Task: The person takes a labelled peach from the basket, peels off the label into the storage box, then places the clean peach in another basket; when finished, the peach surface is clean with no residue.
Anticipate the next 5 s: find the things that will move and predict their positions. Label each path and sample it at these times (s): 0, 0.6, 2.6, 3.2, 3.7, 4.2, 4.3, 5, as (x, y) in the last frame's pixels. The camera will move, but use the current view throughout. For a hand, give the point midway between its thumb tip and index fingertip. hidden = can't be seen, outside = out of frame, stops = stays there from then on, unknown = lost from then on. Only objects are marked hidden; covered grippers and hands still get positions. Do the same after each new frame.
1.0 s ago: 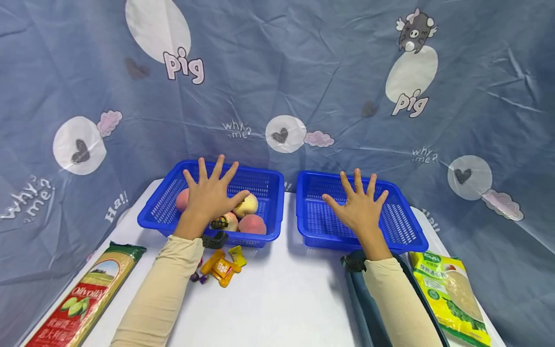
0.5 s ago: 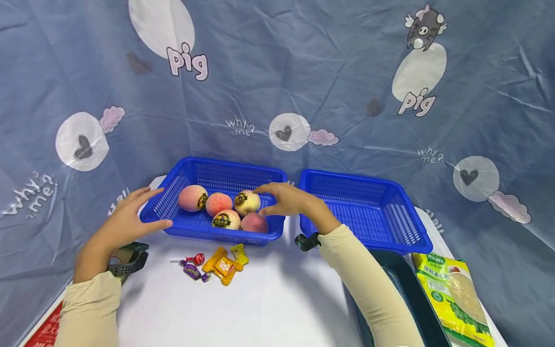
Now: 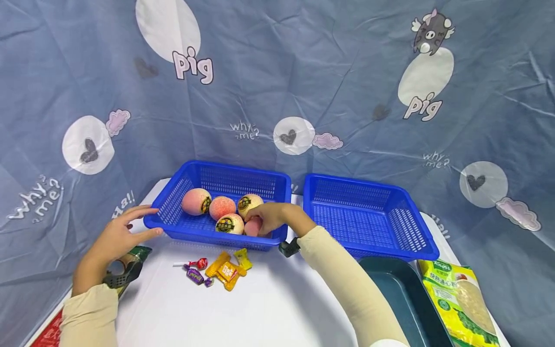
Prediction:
pink and yellow peach: (254, 227) (257, 213) (296, 286) stops
black and gold sticker label: hidden (245, 209) (296, 290) (302, 286) (297, 282) (298, 285) (299, 286) (354, 279)
left hand: (154, 221) (152, 221) (280, 283) (291, 284) (290, 280) (294, 283) stops
right hand: (247, 230) (254, 211) (296, 277) (303, 278) (300, 278) (302, 278) (302, 279) (355, 273)

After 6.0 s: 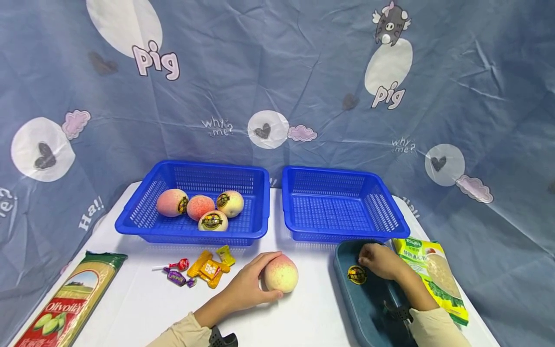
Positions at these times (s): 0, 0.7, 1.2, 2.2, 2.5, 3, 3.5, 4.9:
pink and yellow peach: (281, 275) (318, 210) (315, 200) (308, 220) stops
pink and yellow peach: (230, 203) (230, 203) (230, 203) (230, 203) (230, 203) (230, 203) (228, 204) (285, 232)
black and gold sticker label: (223, 200) (223, 200) (223, 200) (223, 200) (223, 200) (223, 200) (222, 200) (286, 227)
left hand: (277, 274) (312, 209) (312, 198) (299, 195) (203, 192) (124, 224) stops
right hand: (353, 259) (389, 223) (392, 224) (392, 224) (391, 220) (300, 182) (223, 193) (281, 233)

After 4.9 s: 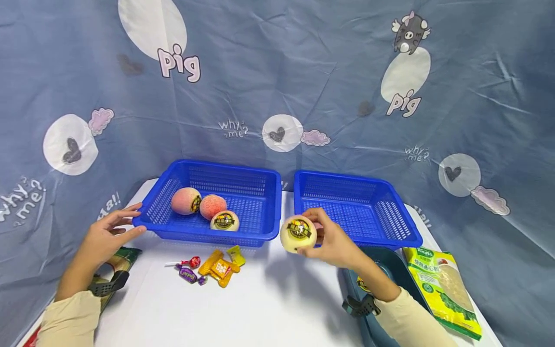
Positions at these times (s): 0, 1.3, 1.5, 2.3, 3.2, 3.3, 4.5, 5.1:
pink and yellow peach: (298, 234) (301, 281) (300, 282) (299, 282) (299, 282) (299, 282) (325, 193) (320, 199)
black and gold sticker label: (299, 229) (304, 279) (302, 281) (303, 281) (367, 281) stops
left hand: (138, 221) (274, 273) (293, 280) (294, 282) (293, 281) (293, 281) (318, 190) (314, 197)
right hand: (293, 235) (304, 270) (303, 272) (307, 274) (366, 275) (365, 272) (403, 233) (404, 232)

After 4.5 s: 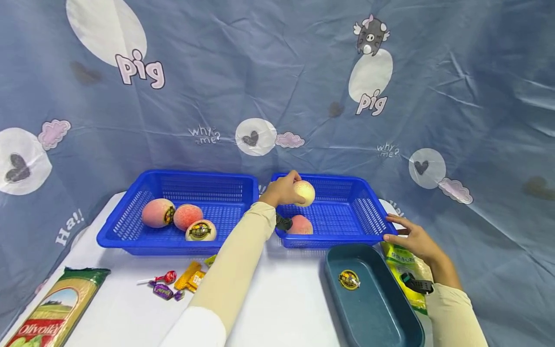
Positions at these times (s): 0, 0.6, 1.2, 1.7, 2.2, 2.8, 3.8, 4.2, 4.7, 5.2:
pink and yellow peach: (303, 194) (299, 200) (291, 204) stops
pink and yellow peach: (201, 231) (201, 231) (201, 231) (201, 231) (201, 231) (199, 234) (196, 234) (199, 225) (258, 227) (283, 285)
black and gold sticker label: (199, 231) (199, 231) (199, 231) (199, 231) (199, 231) (197, 232) (193, 233) (195, 221) (260, 225) (283, 284)
left hand: (296, 191) (293, 199) (282, 185) (160, 207) (111, 238) (103, 240) stops
right hand: (380, 228) (381, 227) (381, 226) (358, 202) (243, 199) (195, 232) (193, 236) (196, 221) (255, 225) (280, 284)

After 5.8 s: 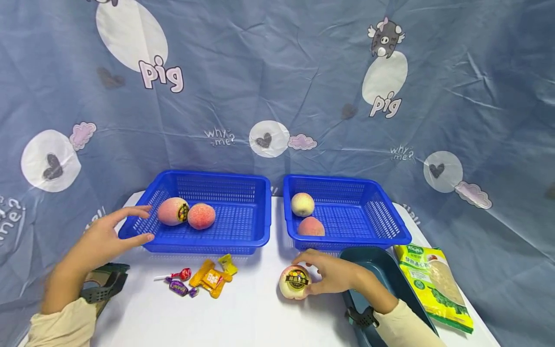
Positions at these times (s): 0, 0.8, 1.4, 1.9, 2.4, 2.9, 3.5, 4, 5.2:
pink and yellow peach: (295, 282) (296, 283) (296, 283) (296, 283) (295, 282) (295, 282) (345, 216) (348, 215) (334, 231)
black and gold sticker label: (297, 280) (298, 281) (298, 281) (338, 253) (362, 282) stops
left hand: (150, 228) (291, 283) (291, 285) (290, 284) (291, 283) (290, 283) (337, 218) (341, 216) (314, 212)
right hand: (293, 279) (298, 275) (297, 275) (339, 249) (363, 274) (361, 262) (389, 231) (394, 232) (393, 226)

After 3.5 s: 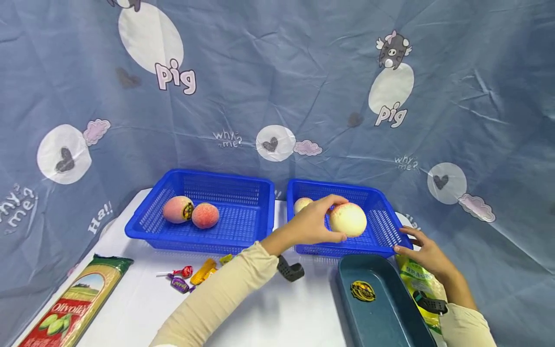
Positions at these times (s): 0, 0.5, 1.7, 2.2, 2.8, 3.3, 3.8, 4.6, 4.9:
pink and yellow peach: (348, 221) (350, 221) (336, 237) stops
pink and yellow peach: (206, 216) (206, 216) (206, 216) (206, 216) (206, 216) (205, 218) (206, 219) (220, 224) (220, 225)
left hand: (340, 222) (344, 222) (317, 216) (168, 225) (131, 234) stops
right hand: (391, 238) (396, 240) (395, 234) (312, 194) (215, 197) (205, 214) (200, 212) (217, 220) (215, 224)

